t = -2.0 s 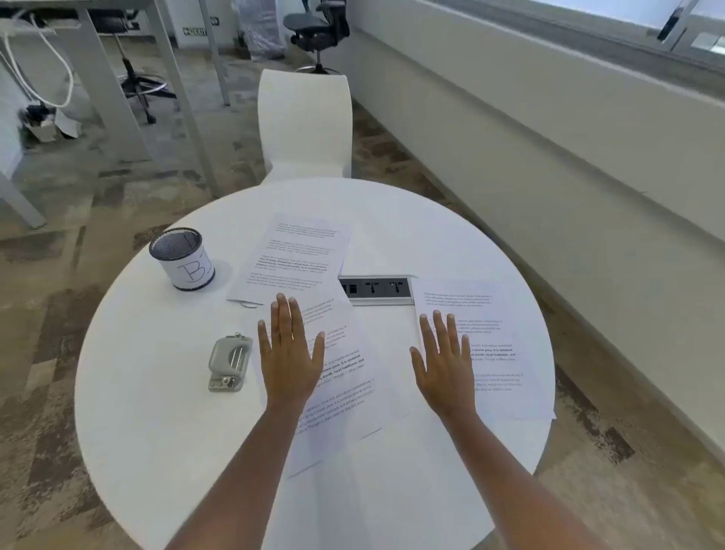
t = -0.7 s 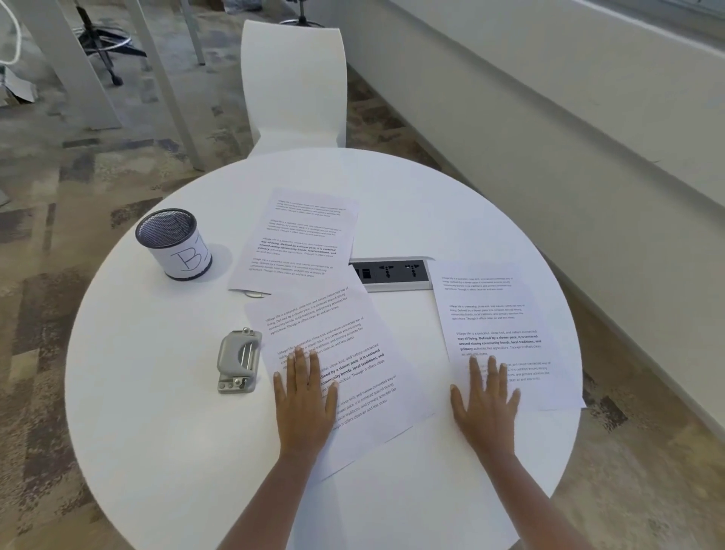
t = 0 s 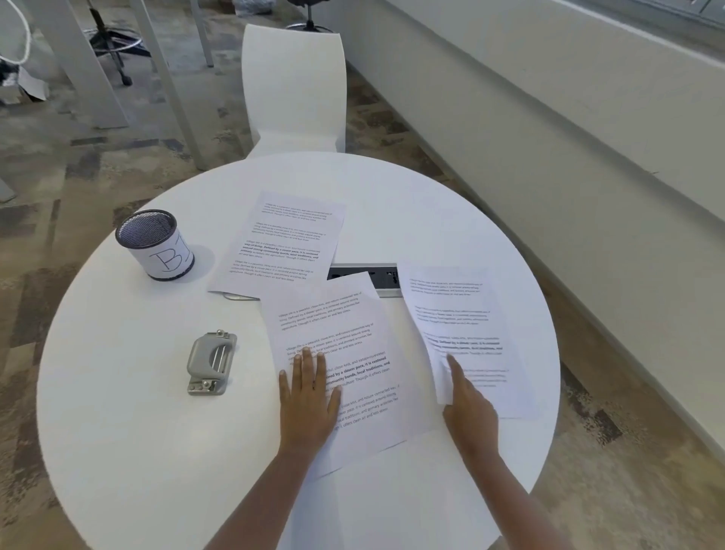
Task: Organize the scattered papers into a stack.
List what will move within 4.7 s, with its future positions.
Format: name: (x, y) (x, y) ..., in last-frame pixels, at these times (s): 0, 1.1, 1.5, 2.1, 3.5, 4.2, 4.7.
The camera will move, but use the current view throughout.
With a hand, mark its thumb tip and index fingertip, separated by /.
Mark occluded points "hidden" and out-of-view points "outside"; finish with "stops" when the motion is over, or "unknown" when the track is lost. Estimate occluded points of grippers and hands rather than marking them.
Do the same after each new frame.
printed paper sheet: (467, 340) (366, 359) (355, 357) (356, 358) (455, 322) (399, 357) (372, 354)
printed paper sheet: (346, 369) (298, 364) (328, 458) hidden hidden hidden hidden
printed paper sheet: (283, 246) (283, 246) (283, 246) (283, 246) (303, 313) (322, 334) (315, 327)
left hand: (337, 382)/(317, 387) (301, 347)/(289, 337) (298, 339)/(280, 329) (314, 331)/(306, 336) (320, 348)/(320, 344) (290, 350)/(277, 336) (311, 353)/(298, 358)
right hand: (459, 413)/(451, 361) (422, 360)/(429, 349) (417, 355)/(431, 345) (402, 347)/(408, 353) (491, 332)/(487, 325) (441, 348)/(444, 345) (403, 350)/(420, 346)

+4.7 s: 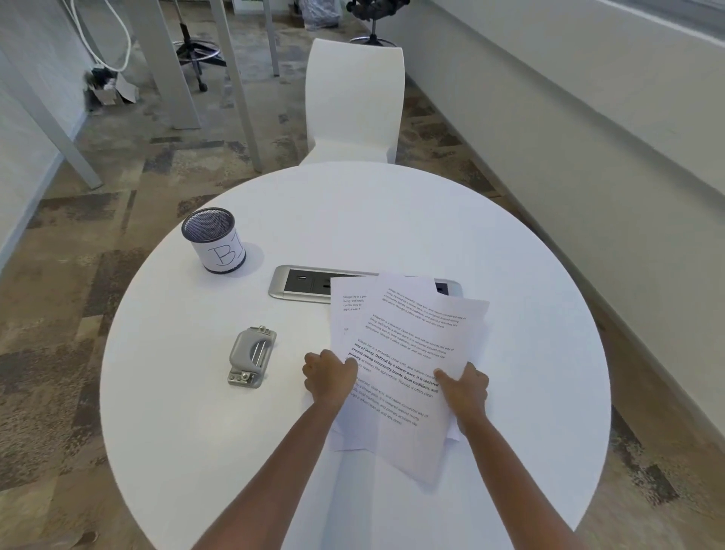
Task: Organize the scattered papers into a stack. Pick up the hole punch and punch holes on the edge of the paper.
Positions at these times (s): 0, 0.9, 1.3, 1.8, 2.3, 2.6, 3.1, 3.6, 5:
printed paper sheet: (406, 369) (416, 323) (424, 261) (410, 308) (378, 309) (382, 323) (413, 345) (413, 329) (431, 291)
printed paper sheet: (351, 335) (344, 270) (332, 212) hidden hidden hidden hidden hidden hidden
left hand: (345, 360)/(332, 362) (347, 306)/(348, 296) (356, 251)/(351, 231) (351, 287)/(353, 273) (329, 287)/(329, 273) (343, 311)/(342, 300) (320, 337)/(319, 322) (318, 328)/(319, 310) (356, 304)/(360, 305)
right hand: (438, 370)/(456, 368) (466, 356)/(462, 346) (468, 306)/(478, 291) (460, 323)/(462, 303) (463, 360)/(454, 352) (441, 379)/(442, 358) (487, 380)/(484, 372) (481, 372)/(480, 361) (498, 337)/(500, 316)

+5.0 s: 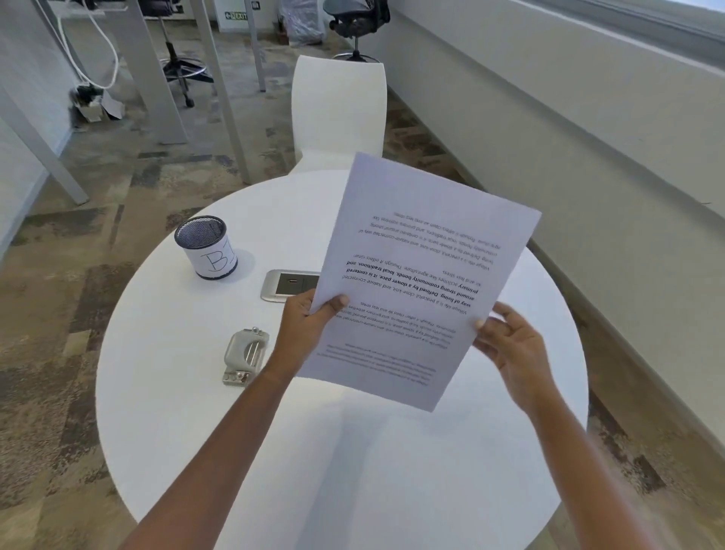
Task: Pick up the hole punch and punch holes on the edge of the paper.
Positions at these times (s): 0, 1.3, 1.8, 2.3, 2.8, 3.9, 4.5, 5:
printed paper sheet: (413, 284) (376, 308) (400, 353) (388, 324) (385, 335) (401, 350) (382, 364) (386, 362)
gray metal hole punch: (245, 355) (245, 355) (245, 355) (245, 355) (245, 355) (245, 355) (245, 355) (245, 337)
left hand: (344, 298)/(348, 298) (358, 342)/(359, 332) (290, 339)/(291, 324) (302, 337)/(300, 319) (306, 338)/(311, 328) (319, 367)/(325, 362) (318, 354)/(323, 343) (250, 334)/(251, 322)
right hand: (476, 324)/(477, 304) (431, 374)/(430, 367) (486, 380)/(478, 365) (469, 357)/(465, 342) (480, 362)/(482, 352) (444, 378)/(441, 362) (437, 371)/(427, 362) (439, 380)/(433, 368)

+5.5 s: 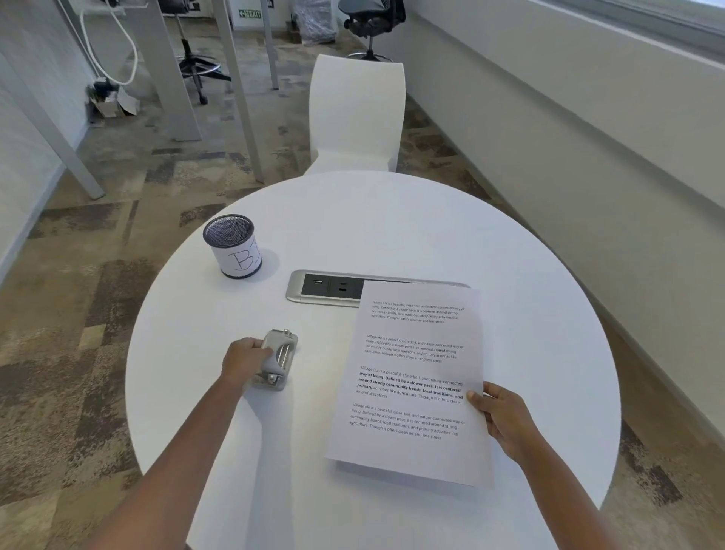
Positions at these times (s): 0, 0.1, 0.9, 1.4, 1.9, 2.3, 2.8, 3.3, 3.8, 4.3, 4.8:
printed paper sheet: (415, 376) (414, 377) (410, 384) (412, 379) (416, 382) (419, 380) (425, 375) (424, 376) (425, 381) (423, 385) (433, 383)
gray metal hole punch: (274, 357) (278, 353) (322, 353) (331, 357) (339, 361) (341, 365) (345, 357) (347, 356) (348, 361) (351, 364) (348, 353)
left hand: (269, 357)/(267, 357) (275, 350)/(271, 352) (316, 341)/(312, 345) (328, 347)/(331, 345) (335, 353)/(340, 356) (338, 357)/(341, 363) (340, 350)/(342, 353) (342, 352)/(342, 351) (344, 359)/(346, 355) (350, 361)/(348, 360) (344, 349)/(346, 351)
right hand: (465, 396)/(460, 385) (466, 397)/(459, 385) (468, 400)/(459, 388) (472, 396)/(462, 382) (475, 399)/(467, 386) (476, 397)/(467, 384) (479, 393)/(473, 381) (479, 398)/(472, 384) (479, 403)/(474, 391) (479, 403)/(472, 389) (489, 410)/(483, 395)

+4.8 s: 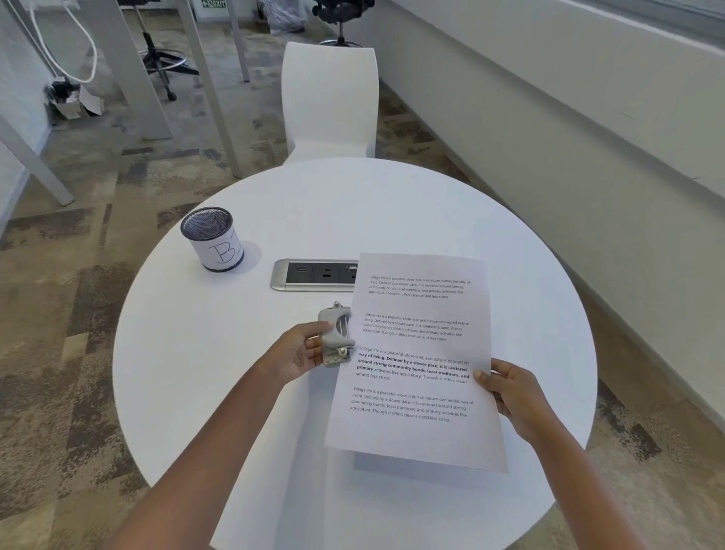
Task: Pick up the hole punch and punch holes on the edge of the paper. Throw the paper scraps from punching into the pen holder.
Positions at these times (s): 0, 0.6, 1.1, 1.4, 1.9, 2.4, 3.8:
printed paper sheet: (419, 356) (443, 365) (455, 364) (460, 363) (469, 364) (488, 374) (529, 299)
gray metal hole punch: (335, 335) (292, 337) (268, 336) (262, 334) (266, 338) (252, 339) (252, 339)
left hand: (331, 331)/(333, 333) (289, 331)/(287, 331) (268, 331)/(266, 329) (271, 332)/(260, 331) (261, 338)/(252, 333) (289, 320)/(284, 297) (455, 286)/(457, 284)
right hand: (473, 376)/(467, 363) (496, 386)/(490, 373) (506, 388)/(501, 373) (513, 386)/(508, 372) (521, 390)/(518, 376) (540, 399)/(536, 384) (581, 332)/(584, 323)

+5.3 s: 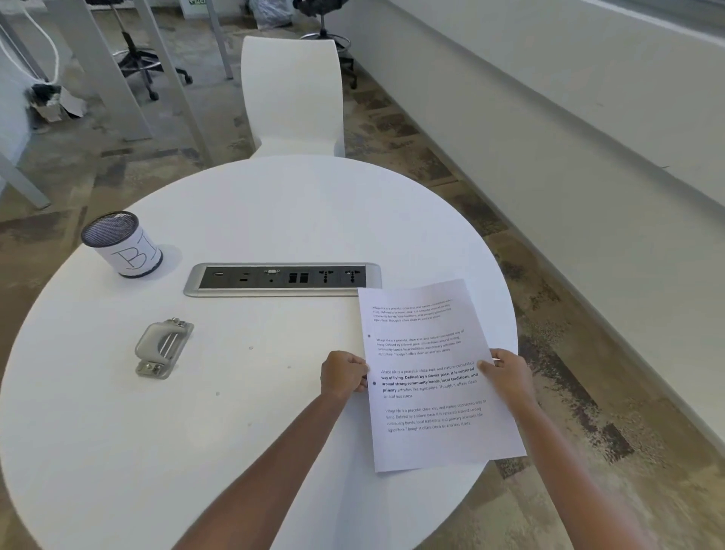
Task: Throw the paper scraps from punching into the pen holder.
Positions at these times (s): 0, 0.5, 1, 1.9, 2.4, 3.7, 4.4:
gray metal hole punch: (163, 347) (163, 347) (163, 347) (175, 339) (163, 347) stops
tiny paper scraps: (284, 366) (284, 366) (284, 366) (284, 366) (284, 366) (338, 362) (268, 309)
left hand: (361, 371)/(368, 372) (350, 381)/(357, 380) (340, 375)/(345, 379) (157, 356)/(170, 339) (104, 352)/(105, 344) (104, 360)/(107, 355) (104, 341)/(116, 334)
right hand: (482, 362)/(482, 358) (475, 377)/(487, 359) (470, 370)/(474, 353) (299, 365)/(296, 372) (299, 364)/(291, 375) (295, 359)/(288, 364) (211, 301)/(201, 302)

